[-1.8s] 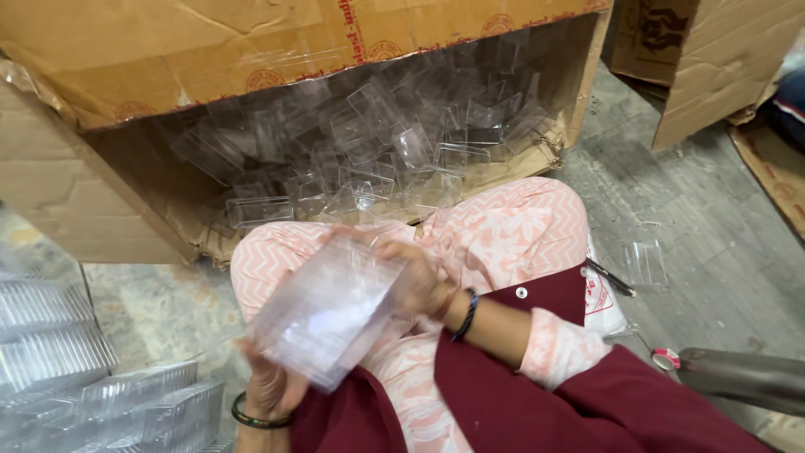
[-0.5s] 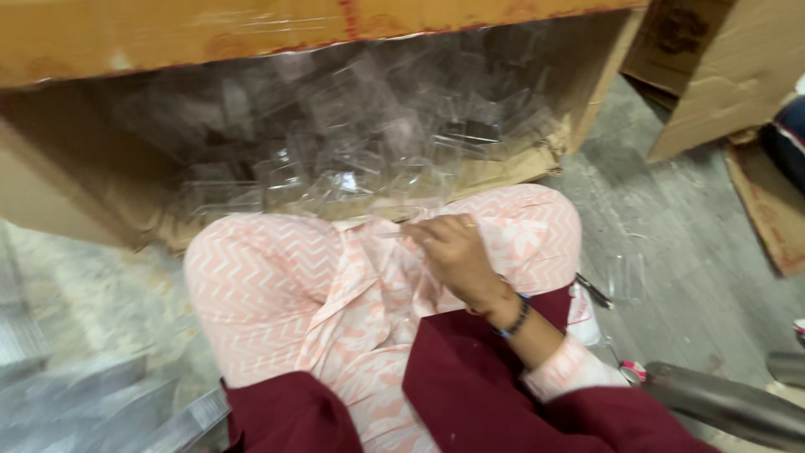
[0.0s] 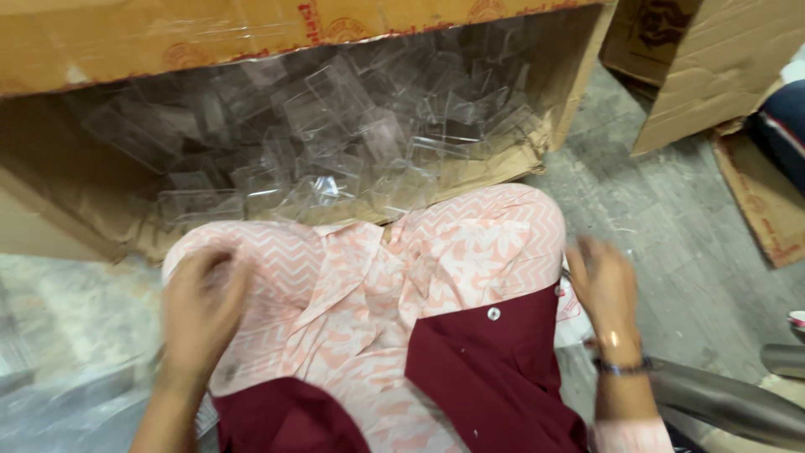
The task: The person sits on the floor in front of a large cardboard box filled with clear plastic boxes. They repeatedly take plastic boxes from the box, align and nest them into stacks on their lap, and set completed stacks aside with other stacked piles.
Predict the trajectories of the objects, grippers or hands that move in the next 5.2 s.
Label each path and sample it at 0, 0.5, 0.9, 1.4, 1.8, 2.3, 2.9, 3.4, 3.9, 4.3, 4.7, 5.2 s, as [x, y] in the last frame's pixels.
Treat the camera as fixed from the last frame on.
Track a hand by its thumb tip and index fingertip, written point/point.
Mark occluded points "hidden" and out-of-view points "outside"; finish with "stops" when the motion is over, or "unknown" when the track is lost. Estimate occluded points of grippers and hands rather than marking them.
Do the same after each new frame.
stack of clear plastic boxes: hidden [289, 190] [338, 216] [313, 233] [320, 288] [284, 293] [327, 275] [344, 315] [334, 293] [340, 291] [315, 295] [328, 281]
clear plastic box: hidden hidden hidden hidden hidden [343, 177] [339, 216] hidden hidden hidden hidden hidden
left hand: [245, 268]/[226, 251] [307, 206]/[285, 206] [311, 220]/[330, 230] [276, 224]/[317, 218] [277, 261]/[303, 246] [233, 269]/[272, 254] [286, 244]/[328, 247] [311, 274]/[321, 265] [282, 266]/[314, 243] [314, 266]/[322, 238] [280, 276]/[288, 245] [315, 267]/[300, 239]
right hand: [568, 254]/[576, 244] [432, 170]/[445, 168] [359, 227]/[353, 216] [394, 240]/[388, 221] [344, 322]/[342, 304] [376, 188]/[374, 176] [371, 247]/[366, 213] [367, 260]/[360, 240] [442, 217]/[447, 213] [365, 318]/[360, 298] [397, 143]/[412, 135] [353, 253]/[345, 251]

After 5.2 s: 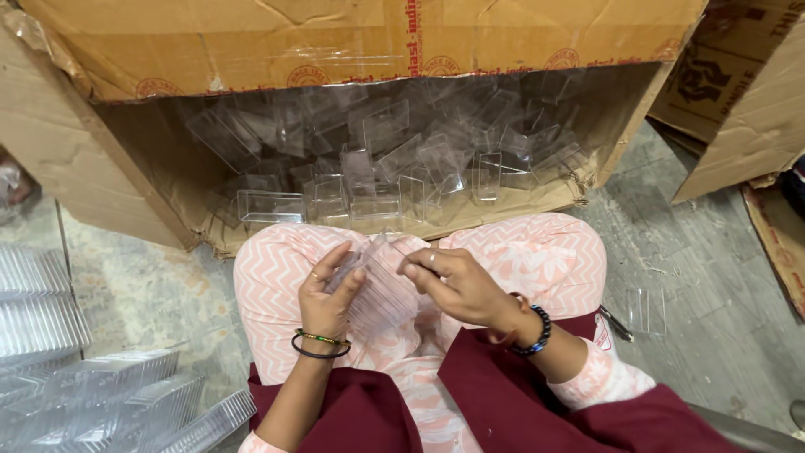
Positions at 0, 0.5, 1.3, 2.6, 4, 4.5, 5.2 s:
stack of clear plastic boxes: [377, 289] [375, 297] [401, 307] [374, 300] [342, 310] [384, 315] [318, 297]
left hand: [364, 275]/[350, 248] [361, 300]/[355, 255] [384, 303]/[377, 269] [373, 336]/[344, 272] [313, 306]/[303, 258] [374, 299]/[353, 249] [291, 281]/[268, 245]
right hand: [410, 265]/[400, 262] [424, 188]/[430, 180] [435, 280]/[426, 264] [443, 173]/[449, 175] [408, 198]/[402, 182] [396, 266]/[382, 263] [402, 142]/[392, 134]

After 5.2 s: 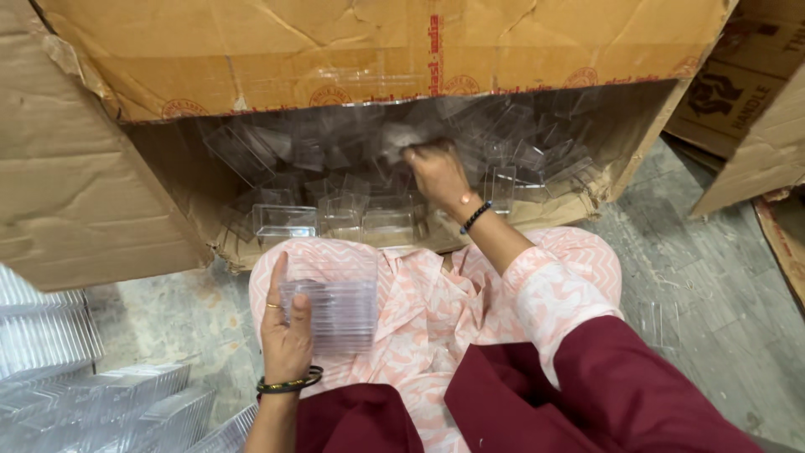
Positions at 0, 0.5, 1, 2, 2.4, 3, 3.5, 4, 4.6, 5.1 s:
stack of clear plastic boxes: [332, 312] [301, 313] [361, 302] [399, 341] [373, 306] [377, 332] [413, 336] [407, 333] [417, 336] [434, 361]
clear plastic box: hidden [377, 185] [394, 240] hidden hidden hidden hidden hidden hidden hidden
left hand: [306, 296]/[282, 258] [278, 306]/[250, 270] [359, 323]/[327, 269] [387, 360]/[352, 291] [342, 340]/[328, 273] [379, 307]/[435, 309] [399, 413]/[386, 319] [316, 341]/[373, 295] [403, 386]/[401, 312] [398, 345]/[426, 332]
right hand: [415, 155]/[404, 147] [356, 224]/[366, 212] [425, 280]/[424, 269] [444, 361]/[423, 346] [542, 321]/[492, 274] [440, 294]/[416, 263] [462, 312]/[455, 286] [480, 311]/[455, 273] [475, 326]/[456, 302] [484, 353]/[479, 334]

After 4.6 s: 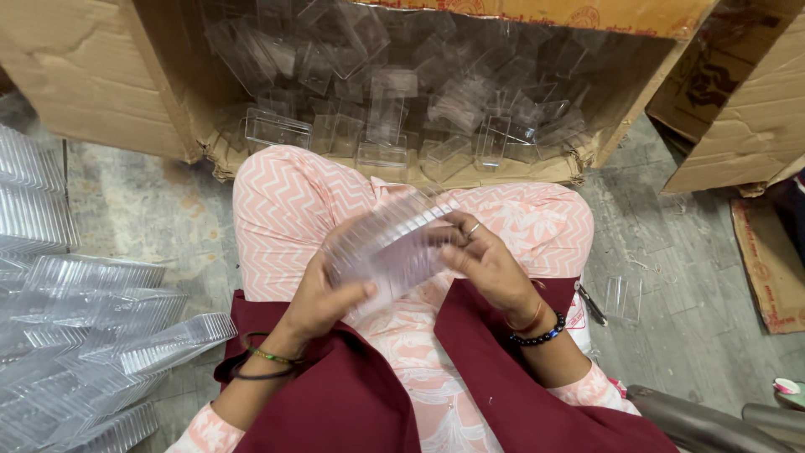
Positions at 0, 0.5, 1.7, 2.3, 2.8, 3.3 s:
stack of clear plastic boxes: [390, 252] [403, 279] [377, 266] [390, 263] [391, 258] [394, 253]
left hand: [369, 283]/[378, 229] [371, 259]/[399, 256] [347, 246]/[380, 257] [359, 247]/[390, 252] stops
right hand: [447, 252]/[432, 231] [451, 277]/[449, 256] [454, 249]/[433, 213] [445, 250]/[442, 208] [430, 259]/[442, 199] [421, 274]/[444, 196]

